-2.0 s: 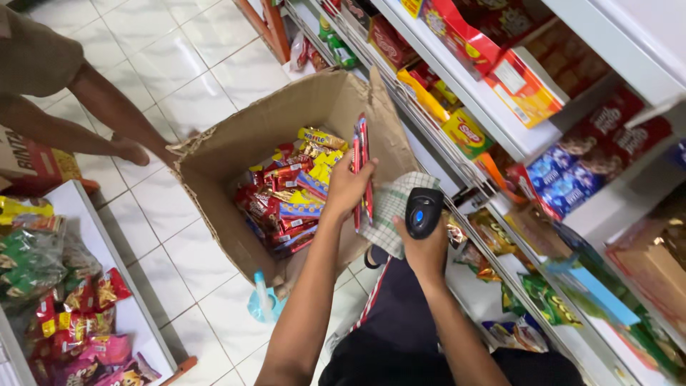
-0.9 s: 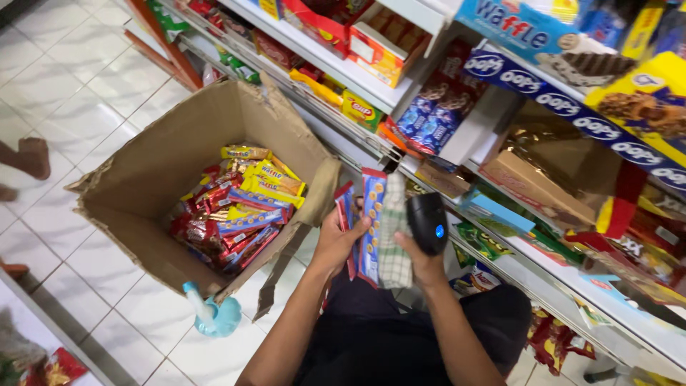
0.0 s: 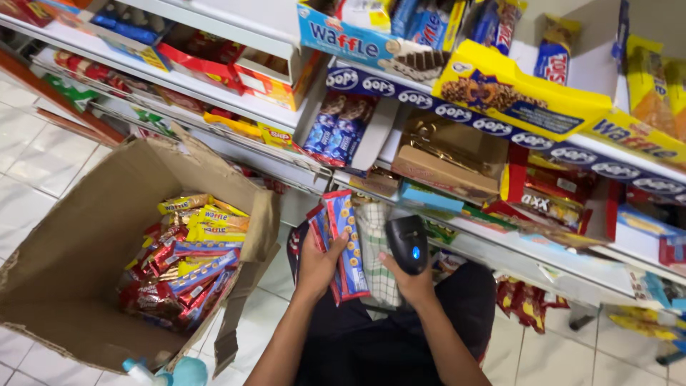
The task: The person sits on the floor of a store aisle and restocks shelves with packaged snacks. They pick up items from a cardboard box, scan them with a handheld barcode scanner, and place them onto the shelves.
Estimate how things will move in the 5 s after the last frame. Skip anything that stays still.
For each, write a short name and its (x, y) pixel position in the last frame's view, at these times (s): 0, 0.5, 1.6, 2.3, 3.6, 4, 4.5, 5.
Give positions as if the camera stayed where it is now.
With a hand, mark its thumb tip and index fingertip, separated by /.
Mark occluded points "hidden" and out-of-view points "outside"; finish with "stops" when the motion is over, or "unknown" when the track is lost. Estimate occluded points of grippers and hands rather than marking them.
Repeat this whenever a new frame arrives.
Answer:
black handheld barcode scanner: (407, 243) (397, 247) (360, 258) (361, 224) (339, 224) (415, 240) (450, 254) (466, 262)
green and white checked cloth: (376, 253) (376, 244) (345, 244) (332, 250) (268, 207) stops
red and blue Emoji wafer bar: (347, 244) (366, 246) (342, 260) (273, 281) (297, 250) (380, 253) (407, 255) (418, 259)
red and blue Emoji wafer bar: (325, 252) (355, 256) (318, 235) (258, 261) (273, 232) (361, 249) (424, 244) (400, 261)
left hand: (345, 235)/(338, 219) (358, 233)/(368, 219) (330, 236)/(335, 222) (259, 264)/(269, 247) (287, 225)/(290, 220) (377, 246)/(374, 226) (410, 244)/(413, 230) (416, 250)/(423, 241)
right hand: (381, 259)/(392, 248) (376, 257)/(390, 234) (349, 271)/(357, 239) (341, 254)/(343, 225) (315, 242)/(321, 228) (386, 250)/(396, 238) (421, 264)/(434, 250) (437, 271)/(445, 260)

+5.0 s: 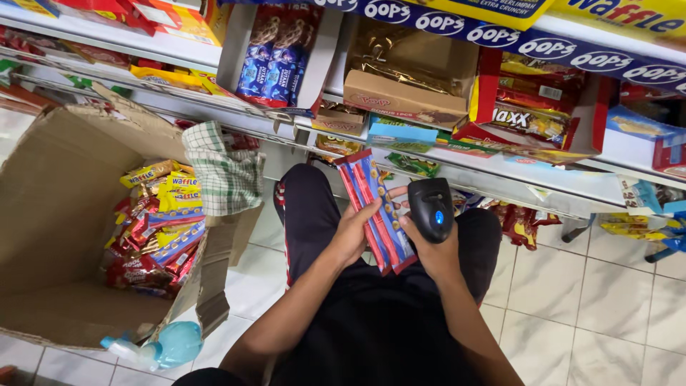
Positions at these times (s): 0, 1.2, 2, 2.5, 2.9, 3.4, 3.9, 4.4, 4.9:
black handheld barcode scanner: (431, 208) (450, 196) (410, 218) (414, 214) (471, 192) (443, 219) (466, 212) (520, 210) outside
red and blue Emoji wafer bar: (381, 210) (362, 205) (332, 194) (315, 190) (335, 194) (329, 188) (335, 191) (373, 195) (487, 129)
red and blue Emoji wafer bar: (362, 214) (378, 226) (353, 208) (347, 199) (387, 192) (375, 173) (383, 180) (426, 189) (578, 161)
left hand: (377, 202)/(386, 190) (397, 214)/(400, 189) (371, 196)/(368, 174) (342, 176)/(335, 155) (368, 196)/(369, 165) (369, 194)/(360, 153) (376, 199)/(371, 158) (421, 213)/(422, 167) (532, 180)/(550, 152)
right hand: (400, 221)/(409, 208) (418, 210)/(431, 195) (390, 238)/(393, 230) (386, 232)/(395, 217) (432, 202)/(449, 187) (420, 236)/(424, 228) (435, 224)/(444, 212) (474, 212)/(504, 190) (623, 227)/(676, 223)

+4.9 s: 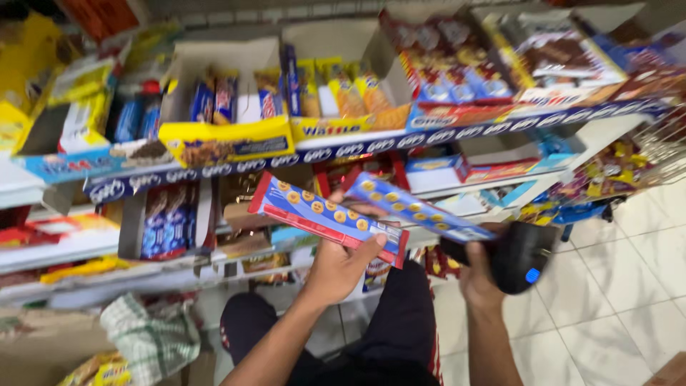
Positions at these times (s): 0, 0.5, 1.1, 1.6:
black handheld barcode scanner: (521, 256) (502, 167) (645, 177) (592, 178)
red and blue Emoji wafer bar: (328, 219) (375, 166) (516, 186) (492, 124)
red and blue Emoji wafer bar: (418, 209) (470, 100) (483, 158) hidden
left hand: (380, 240)/(372, 219) (404, 200)/(394, 172) (447, 182)/(461, 162) (456, 114)/(458, 52)
right hand: (470, 244)/(495, 228) (485, 158)/(521, 134) (589, 199)/(581, 150) (530, 168)/(551, 158)

